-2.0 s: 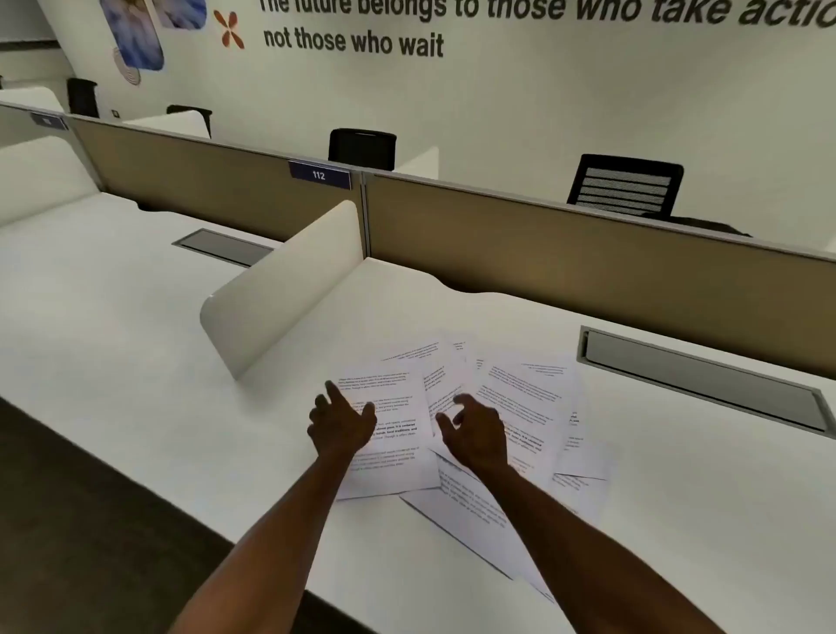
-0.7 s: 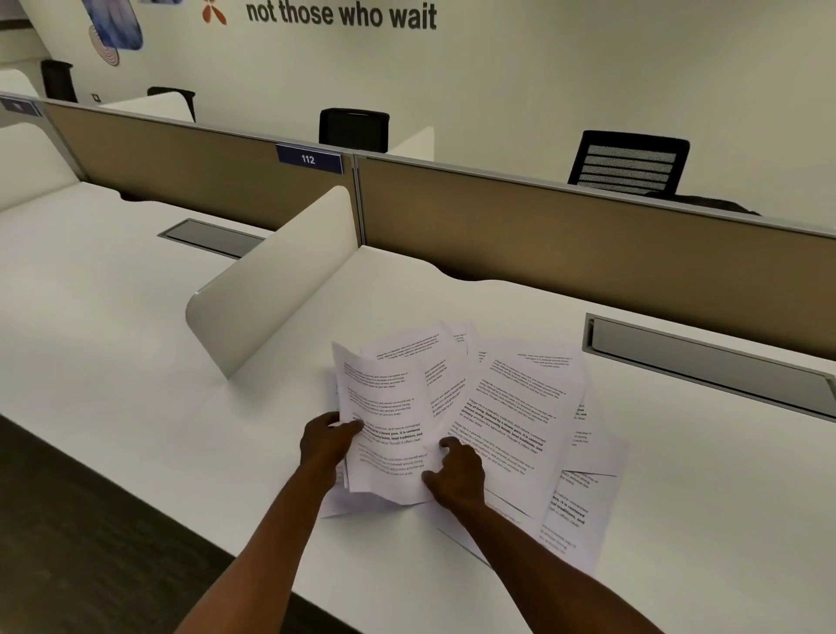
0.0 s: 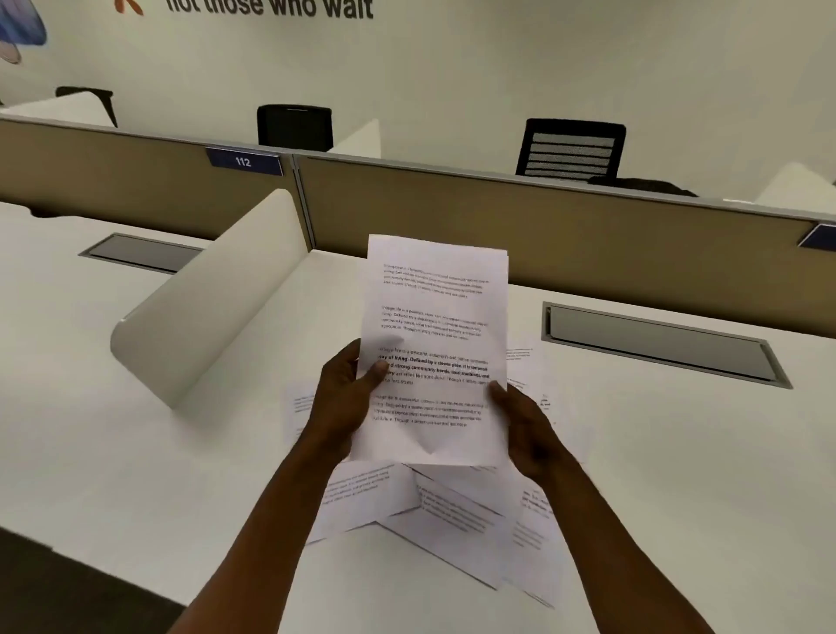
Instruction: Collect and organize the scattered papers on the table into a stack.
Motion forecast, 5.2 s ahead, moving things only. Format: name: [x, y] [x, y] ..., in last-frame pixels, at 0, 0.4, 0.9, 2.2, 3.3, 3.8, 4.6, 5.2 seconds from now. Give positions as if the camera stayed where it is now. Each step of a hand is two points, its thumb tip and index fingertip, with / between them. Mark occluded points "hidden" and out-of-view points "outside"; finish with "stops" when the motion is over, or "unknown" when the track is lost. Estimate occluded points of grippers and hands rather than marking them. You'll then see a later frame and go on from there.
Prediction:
stack of printed white papers: [434, 353] [504, 412] [488, 429] [480, 430] [399, 438] [368, 446] [384, 378] [486, 477]
left hand: [386, 363]/[390, 340] [444, 418]/[427, 412] [453, 418]/[422, 395] [456, 415]/[435, 383] [326, 476]/[277, 444] [323, 445]/[276, 450] [363, 376]/[346, 335] [447, 464]/[426, 437]
right hand: [487, 386]/[475, 380] [542, 446]/[549, 429] [528, 458]/[538, 445] [515, 451]/[523, 434] [436, 432]/[442, 409] [404, 449]/[417, 413] [416, 401]/[418, 392] [521, 469]/[537, 445]

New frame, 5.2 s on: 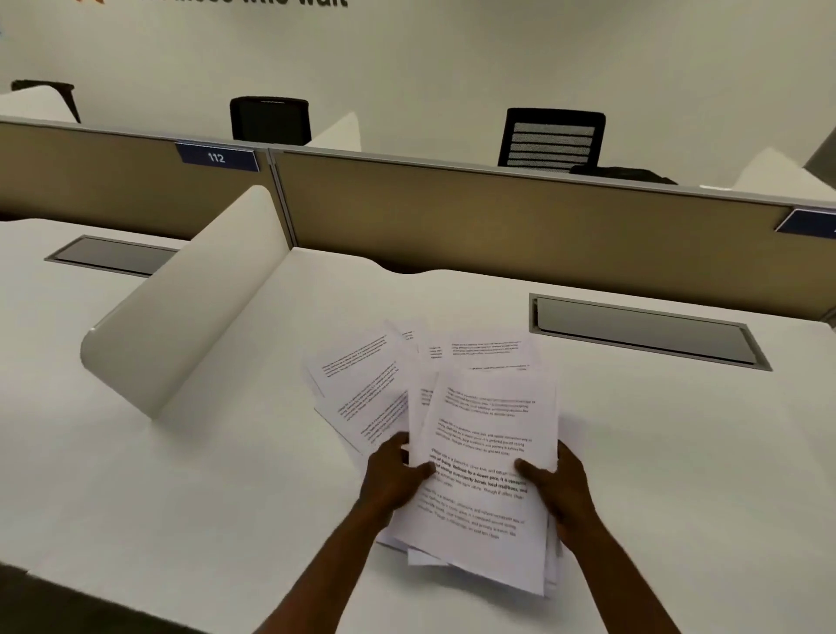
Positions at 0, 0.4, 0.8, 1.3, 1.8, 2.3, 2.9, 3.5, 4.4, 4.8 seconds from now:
stack of printed white papers: [479, 473] [509, 485] [448, 473] [444, 457] [449, 477] [442, 477] [508, 457] [472, 436] [408, 439] [448, 422]
left hand: [439, 463]/[418, 436] [478, 477]/[454, 446] [424, 479]/[400, 437] [432, 468]/[405, 433] [419, 477]/[392, 431] [417, 480]/[391, 432] [400, 451]/[368, 427] [377, 448]/[346, 415] [381, 469]/[351, 430] [390, 440]/[351, 414]
right hand: [514, 464]/[529, 439] [538, 477]/[563, 461] [456, 474]/[480, 439] [452, 477]/[466, 422] [478, 471]/[506, 445] [467, 470]/[511, 415] [550, 473]/[566, 441] [509, 435]/[515, 404] [434, 414]/[436, 376] [490, 413]/[494, 364]

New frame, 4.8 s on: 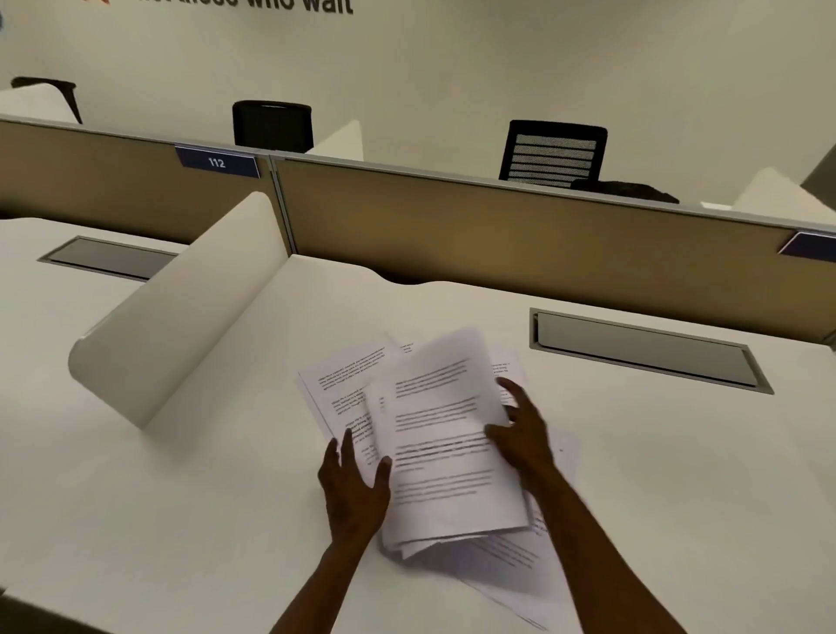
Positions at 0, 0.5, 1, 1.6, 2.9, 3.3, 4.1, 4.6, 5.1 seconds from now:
stack of printed white papers: [447, 442] [506, 423] [490, 429] [496, 426] [452, 440] [387, 422] [379, 437] [354, 442] [428, 456]
left hand: [386, 460]/[347, 430] [432, 467]/[424, 434] [443, 480]/[429, 445] [456, 485]/[441, 446] [402, 426]/[392, 403] [347, 435]/[342, 426] [344, 447]/[340, 436] [331, 434]/[328, 431] [389, 425]/[390, 414]
right hand: [490, 434]/[495, 383] [547, 431]/[548, 405] [513, 422]/[533, 390] [525, 410]/[521, 383] [490, 436]/[491, 414] [420, 400]/[419, 381] [408, 407]/[415, 371] [375, 413]/[368, 370] [479, 437]/[480, 425]

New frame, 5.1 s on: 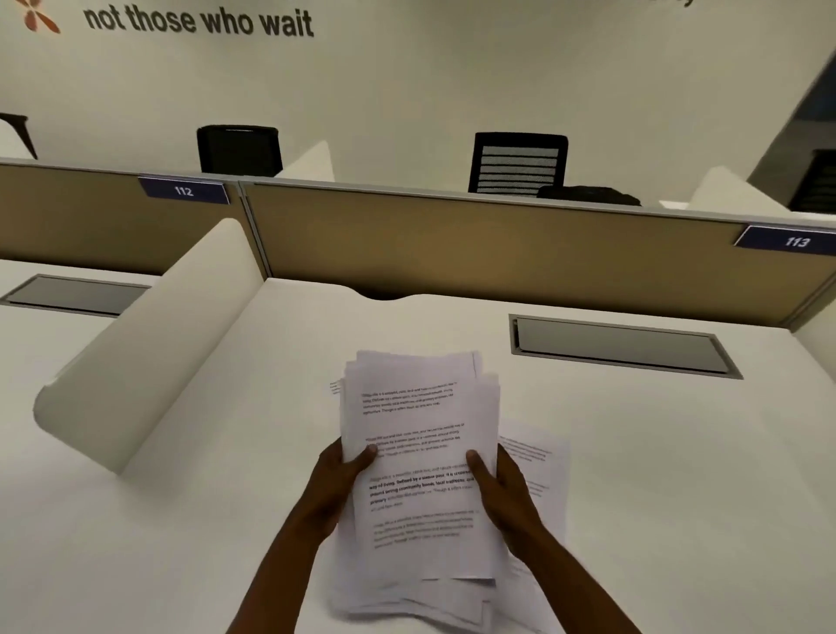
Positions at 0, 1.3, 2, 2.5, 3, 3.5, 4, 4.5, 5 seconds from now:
stack of printed white papers: [421, 473] [512, 509] [510, 471] [430, 469] [422, 479] [431, 480] [435, 475] [454, 477] [538, 473]
left hand: [379, 446]/[379, 434] [489, 474]/[476, 439] [466, 449]/[450, 398] [406, 470]/[386, 456] [401, 489]/[378, 470] [396, 485]/[370, 459] [396, 483]/[374, 455] [419, 475]/[392, 452] [394, 491]/[394, 452]
right hand: [469, 450]/[470, 437] [539, 529]/[560, 515] [550, 473]/[558, 454] [454, 429]/[459, 410] [437, 444]/[449, 429] [447, 440]/[473, 415] [456, 437]/[477, 408] [493, 448]/[493, 426] [586, 471]/[597, 450]

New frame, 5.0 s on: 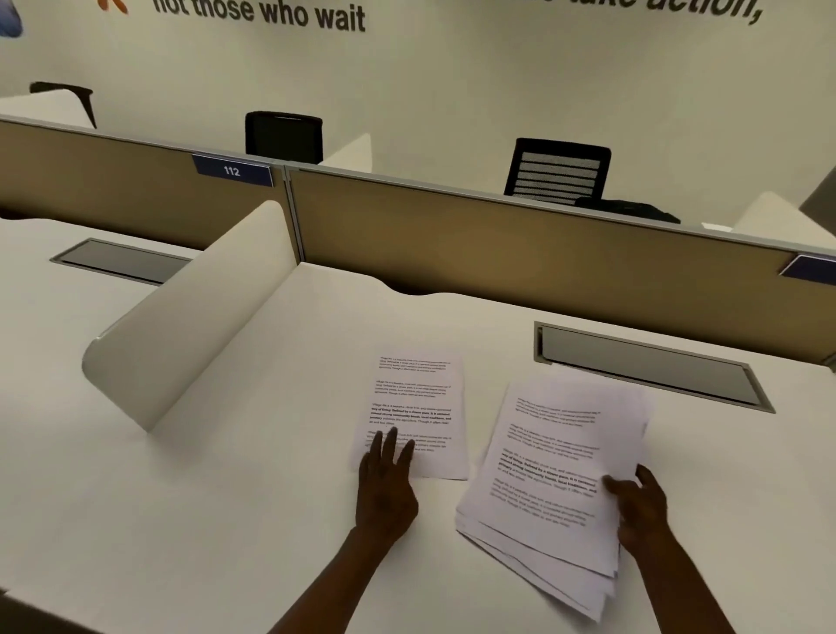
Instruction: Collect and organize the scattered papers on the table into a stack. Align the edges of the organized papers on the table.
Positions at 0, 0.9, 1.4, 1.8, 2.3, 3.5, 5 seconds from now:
stack of printed white papers: [551, 481] [510, 478] [500, 474] [494, 452] [488, 405] [481, 452] [481, 465]
left hand: [406, 480]/[409, 442] [431, 432]/[434, 419] [504, 568]/[506, 507] [457, 444]/[411, 405] [448, 404]/[442, 384] [449, 458]/[441, 423] [455, 444]/[429, 410]
right hand: [601, 485]/[614, 466] [560, 483]/[573, 462] [542, 449]/[566, 449] [532, 450]/[555, 425] [544, 412]/[554, 390] [523, 447]/[529, 426] [533, 448]/[534, 432]

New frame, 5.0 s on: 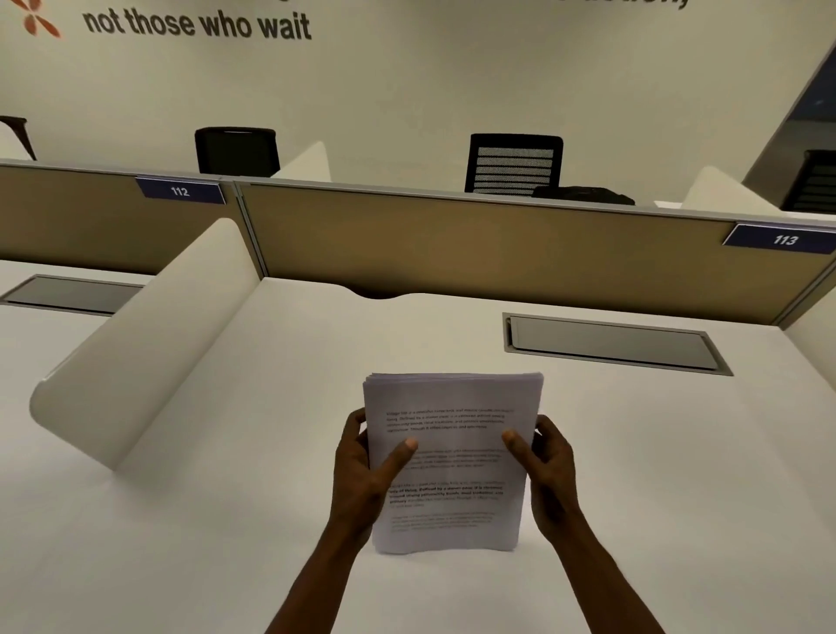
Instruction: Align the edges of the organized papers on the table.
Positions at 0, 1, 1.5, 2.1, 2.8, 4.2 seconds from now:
stack of printed white papers: [451, 461] [456, 429] [443, 432] [440, 423] [423, 425] [438, 427]
left hand: [422, 444]/[395, 413] [414, 428]/[415, 418] [398, 451]/[401, 441] [407, 379]/[412, 336] [357, 407]/[355, 403] [408, 394]/[408, 344]
right hand: [499, 438]/[501, 423] [483, 433]/[490, 408] [475, 461]/[478, 448] [495, 413]/[492, 414] [482, 438]/[484, 419] [492, 394]/[491, 405]

